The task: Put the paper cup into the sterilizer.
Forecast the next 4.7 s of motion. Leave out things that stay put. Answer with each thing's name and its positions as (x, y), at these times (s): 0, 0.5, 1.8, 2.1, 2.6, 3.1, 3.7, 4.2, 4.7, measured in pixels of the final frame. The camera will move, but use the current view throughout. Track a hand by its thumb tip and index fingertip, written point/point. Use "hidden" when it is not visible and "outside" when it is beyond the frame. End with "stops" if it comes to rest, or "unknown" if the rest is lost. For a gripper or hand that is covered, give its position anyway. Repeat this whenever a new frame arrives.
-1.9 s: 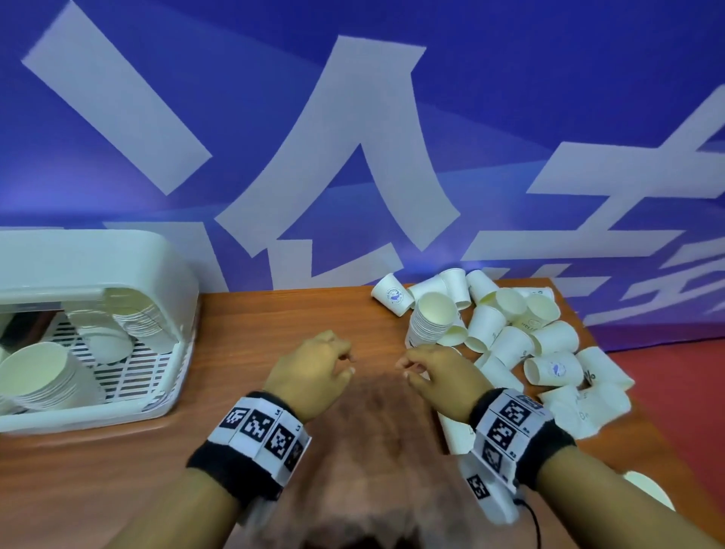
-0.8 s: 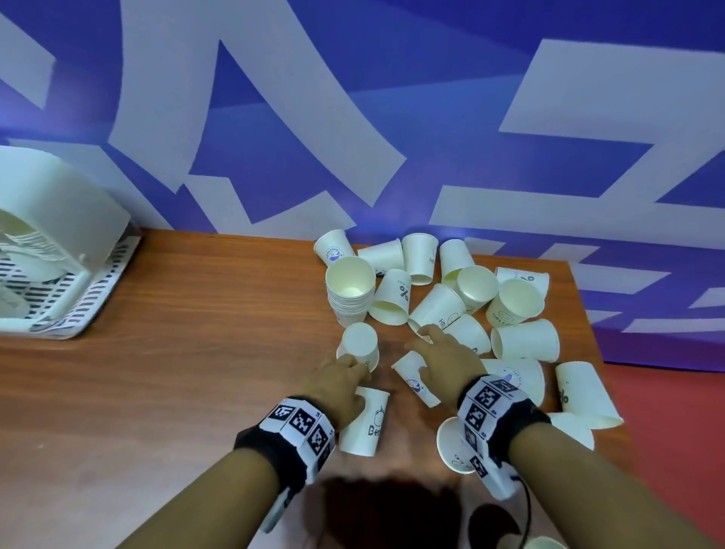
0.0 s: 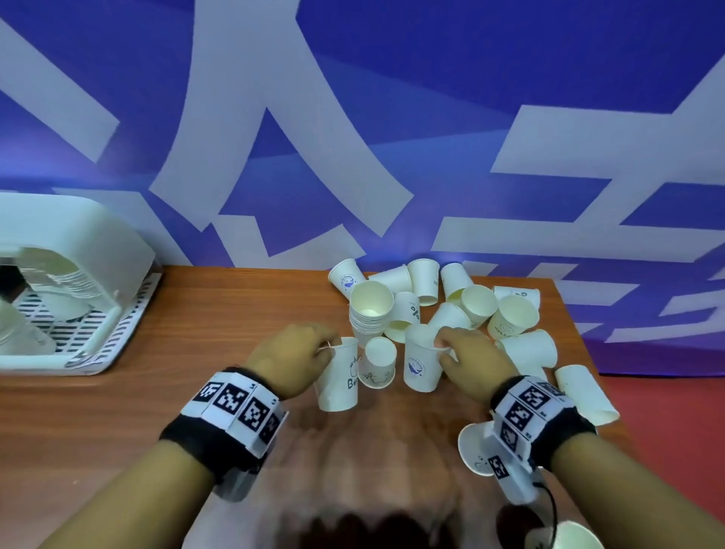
white paper cup with black lettering: (338, 375) (177, 318) outside outside outside outside outside outside outside
white paper cup with blue logo: (423, 358) (272, 308) outside outside outside outside outside outside outside
left hand: (333, 348)/(338, 350) (141, 275)/(166, 279) outside outside outside outside outside outside outside
right hand: (443, 349)/(440, 345) (298, 299)/(302, 298) outside outside outside outside outside outside (9, 330)/(20, 327)

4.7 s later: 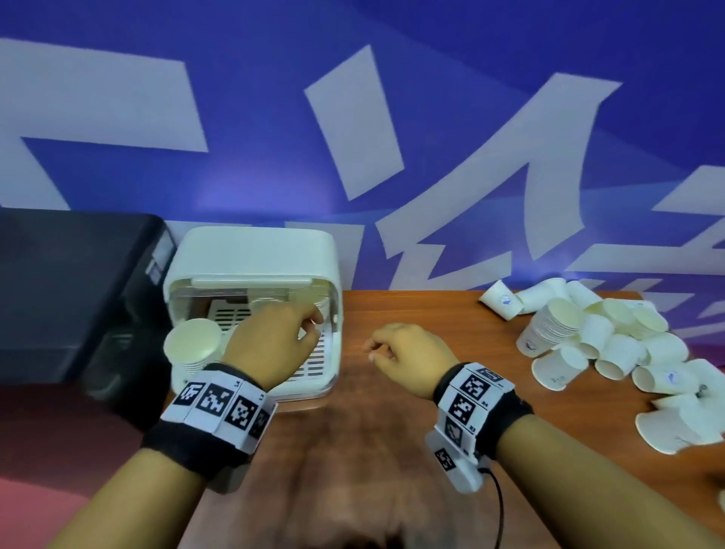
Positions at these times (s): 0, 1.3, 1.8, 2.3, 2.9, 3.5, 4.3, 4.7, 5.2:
white paper cup with bear drawing: (560, 367) (579, 362) (563, 373) (565, 369) (529, 332) (418, 320) (320, 323) (213, 314) (195, 330)
white paper cup with percent sign: hidden (577, 325) (562, 324) (578, 326) (618, 311) (516, 323) (393, 328) (310, 323) (251, 321)
left hand: (315, 326)/(323, 322) (602, 368)/(604, 348) (575, 383)/(589, 365) (578, 374)/(574, 354) (541, 336)/(537, 293) (424, 339)/(413, 284) (329, 348)/(310, 318) (231, 334)/(197, 318) (190, 342)/(183, 307)
right hand: (370, 352)/(362, 350) (591, 339)/(580, 321) (569, 337)/(552, 315) (595, 323)/(574, 306) (646, 319)/(619, 283) (500, 335)/(515, 293) (387, 345)/(387, 287) (303, 344)/(308, 283) (252, 340)/(252, 280)

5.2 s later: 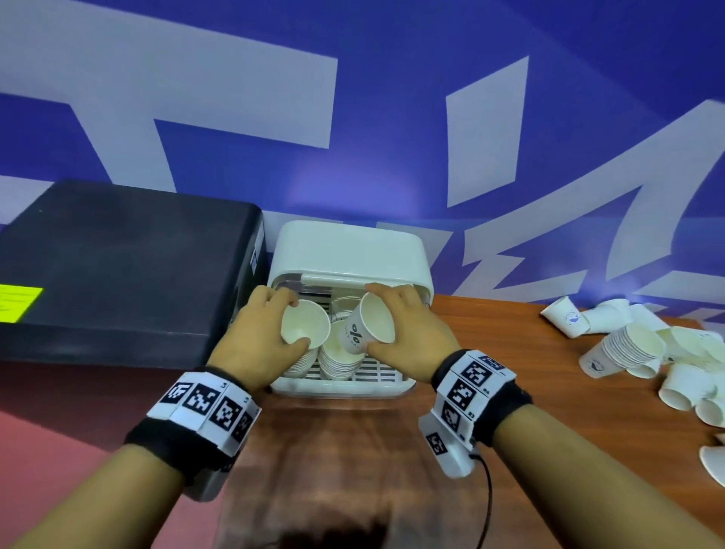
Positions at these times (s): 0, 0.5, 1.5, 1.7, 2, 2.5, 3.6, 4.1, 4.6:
white paper cup with percent sign: (367, 324) (346, 340) (341, 340) stops
white paper cup with small black print: (647, 364) (647, 364) (647, 364) (647, 364) (647, 364) (647, 364) (630, 350) (609, 353) (604, 381)
white paper cup with small dark mark: (685, 386) (685, 386) (685, 386) (685, 386) (685, 386) (685, 386) (675, 386) (654, 389) (646, 392)
left hand: (309, 339)/(299, 303) (310, 356)/(305, 316) (412, 356)/(410, 313) (475, 374)/(471, 330) (567, 391)/(556, 345) (607, 380)/(597, 343) outside/(716, 354) (704, 363)/(678, 330) (671, 381)/(663, 361)
right hand: (369, 343)/(368, 283) (340, 359)/(343, 300) (436, 370)/(431, 323) (506, 386)/(495, 338) (594, 402)/(577, 356) (637, 394)/(619, 356) outside/(724, 365) (713, 380)/(698, 356) (706, 384)/(683, 358)

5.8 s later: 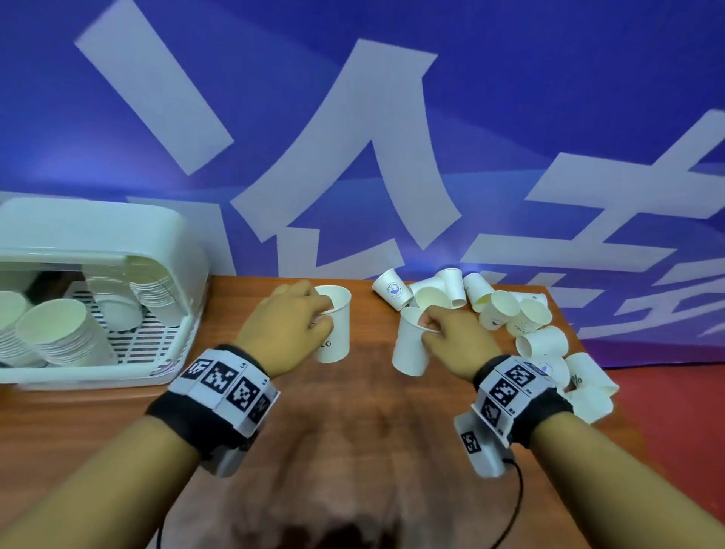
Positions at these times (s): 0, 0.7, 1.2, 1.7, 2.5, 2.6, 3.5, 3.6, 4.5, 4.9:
white paper cup with small black print: (332, 324) (173, 335) (92, 319) outside outside outside (7, 302) (16, 293) (33, 280) (36, 282)
white paper cup with small dark mark: (413, 341) (273, 335) (206, 335) (2, 285) (49, 321) (52, 322) (66, 316) stops
stack of white paper cups: (11, 334) (11, 334) (11, 334) (11, 334) (11, 334) (11, 334) (7, 317) (17, 308) (33, 296) (37, 294)
left hand: (329, 315)/(327, 320) (168, 339)/(177, 330) (75, 335)/(83, 329) outside outside outside outside/(2, 319) (6, 330)/(12, 310) (19, 322)/(13, 279) (33, 343)/(34, 297)
right hand: (428, 335)/(424, 332) (289, 329)/(289, 329) (217, 328)/(219, 330) (7, 290)/(17, 290) (35, 335)/(40, 340) (37, 337)/(42, 341) (107, 346)/(112, 324) (112, 346)/(118, 325) (94, 352)/(100, 308) (135, 361)/(142, 317)

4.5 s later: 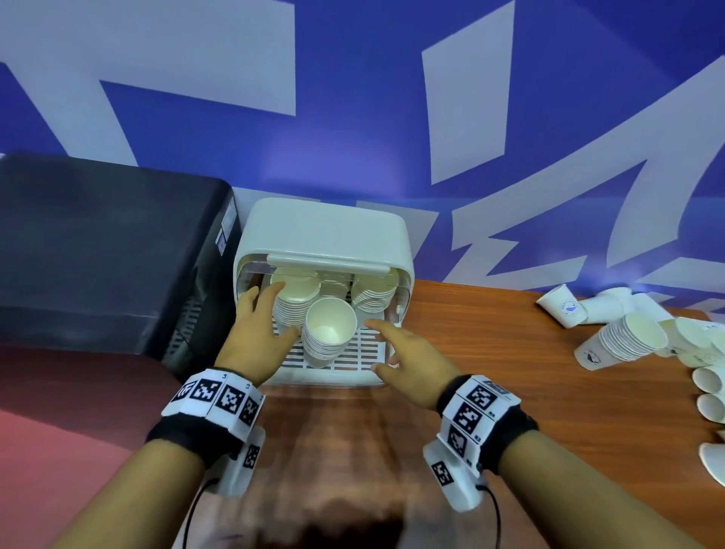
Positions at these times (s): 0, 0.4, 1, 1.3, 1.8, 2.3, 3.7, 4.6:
white paper cup with small text: (714, 462) (714, 462) (714, 462) (714, 462) (714, 462) (714, 462) (663, 411) (439, 360)
white paper cup with Bear lettering: outside outside outside outside outside outside outside (545, 391)
left hand: (297, 326)/(284, 282) (343, 355)/(337, 309) (595, 385)/(586, 337) (648, 389)/(641, 346) (719, 416)/(707, 374) outside (721, 450)/(697, 383) (475, 379)/(465, 371)
right hand: (372, 363)/(364, 318) (421, 378)/(412, 332) (631, 424)/(610, 374) (690, 435)/(669, 388) outside outside outside (586, 391)/(593, 401)

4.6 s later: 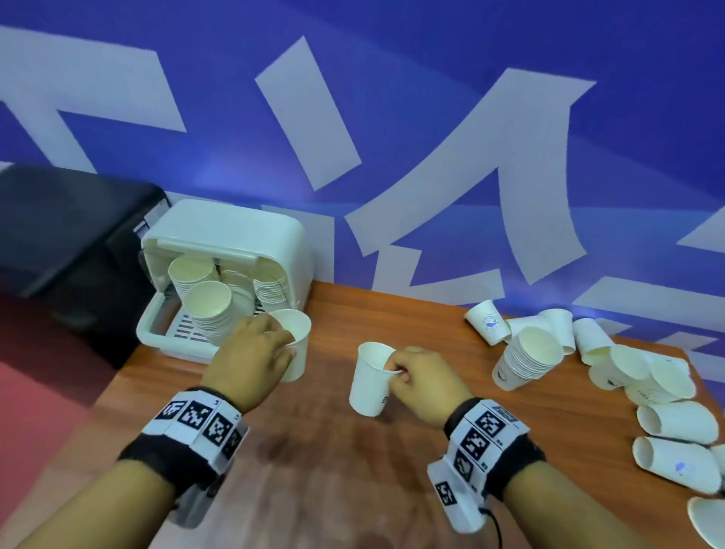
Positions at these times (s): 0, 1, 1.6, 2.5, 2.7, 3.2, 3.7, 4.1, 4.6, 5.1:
white paper cup with small text: (291, 343) (259, 330) (244, 334) (254, 336) (254, 336) (254, 336) (254, 336) hidden hidden hidden
white paper cup with Bear lettering: (373, 379) (303, 355) (263, 313) (254, 326) (254, 326) (254, 326) (254, 326) hidden hidden hidden
plain white paper cup: (709, 521) (709, 521) (709, 521) (709, 521) (709, 521) (709, 521) (709, 521) (710, 521) (711, 520) (688, 521)
left hand: (291, 353)/(291, 348) (242, 341)/(262, 332) (225, 339)/(237, 332) (199, 300)/(212, 288) (221, 308)/(235, 294) (324, 350)/(334, 335) (506, 426)/(505, 396) (634, 493)/(632, 447) outside outside
right hand: (400, 380)/(395, 387) (314, 357)/(307, 356) (265, 319)/(264, 317) (257, 326)/(255, 324) (274, 342)/(271, 341) (382, 385)/(374, 381) (562, 459)/(553, 423) (693, 496)/(678, 454) outside outside/(716, 496)

